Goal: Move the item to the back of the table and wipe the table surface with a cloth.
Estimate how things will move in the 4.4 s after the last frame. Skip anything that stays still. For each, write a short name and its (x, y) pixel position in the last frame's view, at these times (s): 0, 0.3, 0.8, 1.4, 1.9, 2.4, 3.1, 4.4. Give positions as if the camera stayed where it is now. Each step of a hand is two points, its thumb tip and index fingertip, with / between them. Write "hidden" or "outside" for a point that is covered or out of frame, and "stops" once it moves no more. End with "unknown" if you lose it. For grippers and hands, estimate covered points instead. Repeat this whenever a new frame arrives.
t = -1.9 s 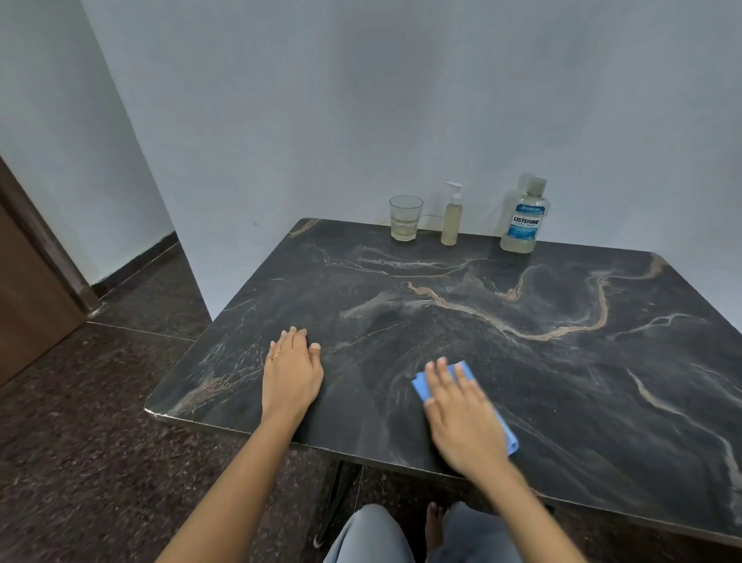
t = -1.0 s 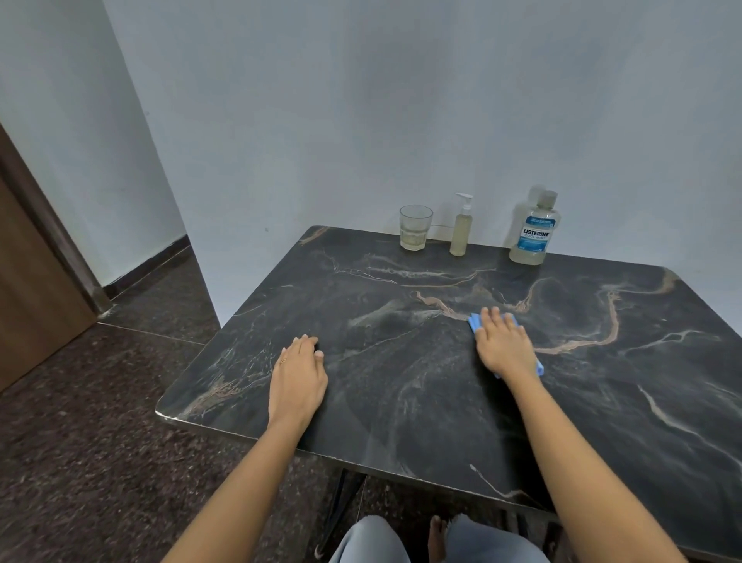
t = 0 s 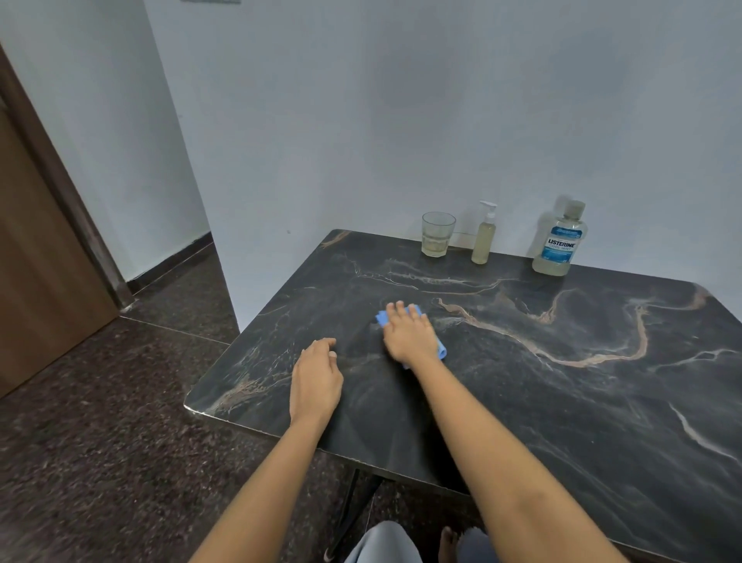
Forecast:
folded blue cloth: (412, 335) (524, 360) (434, 460) (466, 380) (361, 403) (436, 325) (345, 412) (337, 390)
left hand: (325, 351)/(331, 339) (326, 350)/(332, 339) (322, 355)/(327, 345) (294, 358)/(294, 343) (290, 357)/(294, 342) (292, 355)/(296, 340) (280, 352)/(286, 346) (274, 351)/(281, 341)
right hand: (398, 322)/(401, 302) (502, 339)/(507, 321) (393, 447)/(393, 393) (447, 366)/(458, 342) (331, 395)/(334, 361) (424, 316)/(429, 298) (315, 409)/(315, 368) (303, 377)/(307, 349)

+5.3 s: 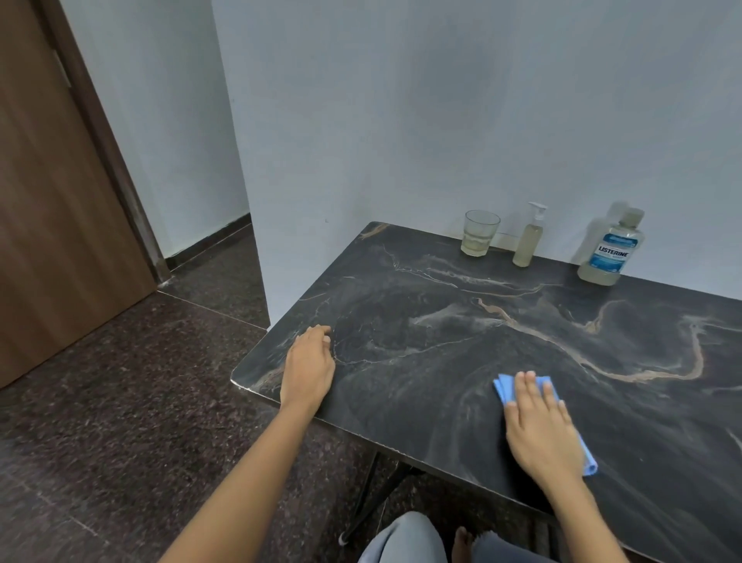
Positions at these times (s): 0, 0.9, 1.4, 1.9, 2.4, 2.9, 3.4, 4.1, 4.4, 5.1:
folded blue cloth: (545, 424) (359, 319) (490, 386) (351, 330) (475, 300) (618, 371) (583, 489) (650, 431) outside (716, 468)
left hand: (321, 337)/(327, 330) (287, 332)/(294, 323) (293, 333)/(299, 325) (303, 336)/(303, 322) (306, 341)/(307, 331) (405, 354)/(406, 340) (469, 379)/(470, 362) (467, 389)/(463, 374) (471, 389)/(466, 376) (473, 390)/(468, 383)
right hand: (512, 397)/(522, 369) (347, 310)/(351, 291) (461, 366)/(467, 342) (335, 321)/(336, 299) (463, 292)/(470, 276) (602, 357)/(609, 340) (554, 465)/(552, 416) (639, 415)/(641, 390) (707, 512)/(722, 479) (705, 449)/(710, 422)

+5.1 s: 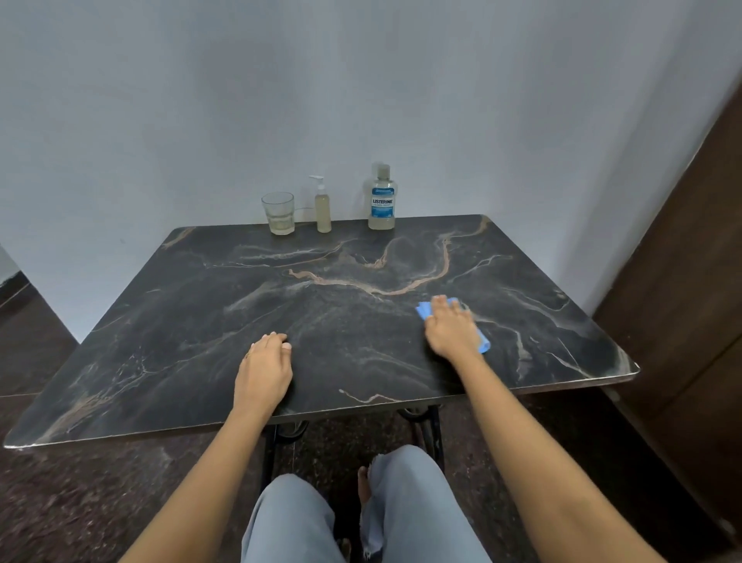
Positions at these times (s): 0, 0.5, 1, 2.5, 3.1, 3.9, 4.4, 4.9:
folded blue cloth: (453, 326) (401, 358) (407, 280) (174, 351) (223, 412) (297, 291) (266, 262) (207, 355)
left hand: (282, 343)/(283, 340) (308, 325)/(304, 317) (300, 312)/(295, 304) (105, 352)/(118, 371) (144, 359)/(154, 379) (192, 321)/(192, 325) (171, 291)/(178, 305) (142, 295)/(150, 314)
right hand: (443, 317)/(447, 299) (375, 344)/(379, 319) (393, 270)/(395, 256) (142, 369)/(125, 349) (214, 442)/(172, 413) (276, 291)/(271, 278) (238, 270)/(239, 254) (200, 379)/(166, 356)

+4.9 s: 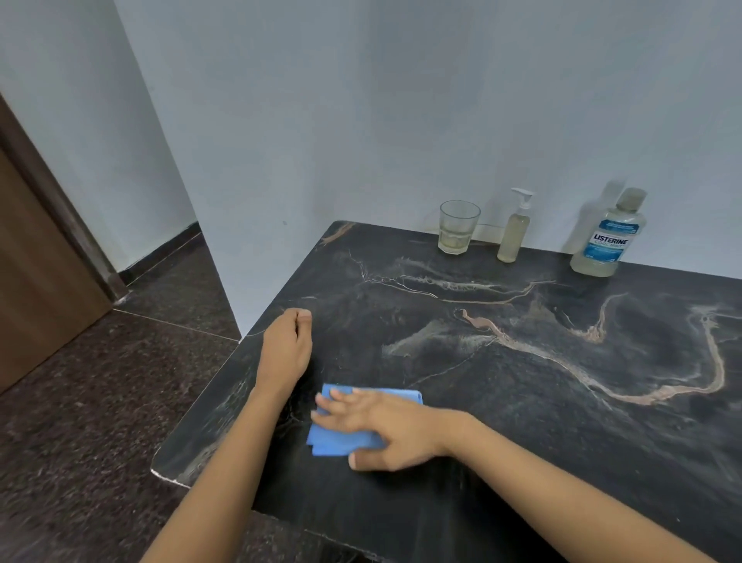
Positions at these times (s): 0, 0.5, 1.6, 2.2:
folded blue cloth: (362, 419) (376, 509) (397, 277) (378, 219)
left hand: (303, 311)/(305, 336) (318, 317)/(321, 338) (323, 301)/(323, 316) (347, 272)/(345, 278)
right hand: (349, 454)/(316, 405) (373, 555)/(317, 488) (400, 268)/(385, 263) (397, 221)/(385, 218)

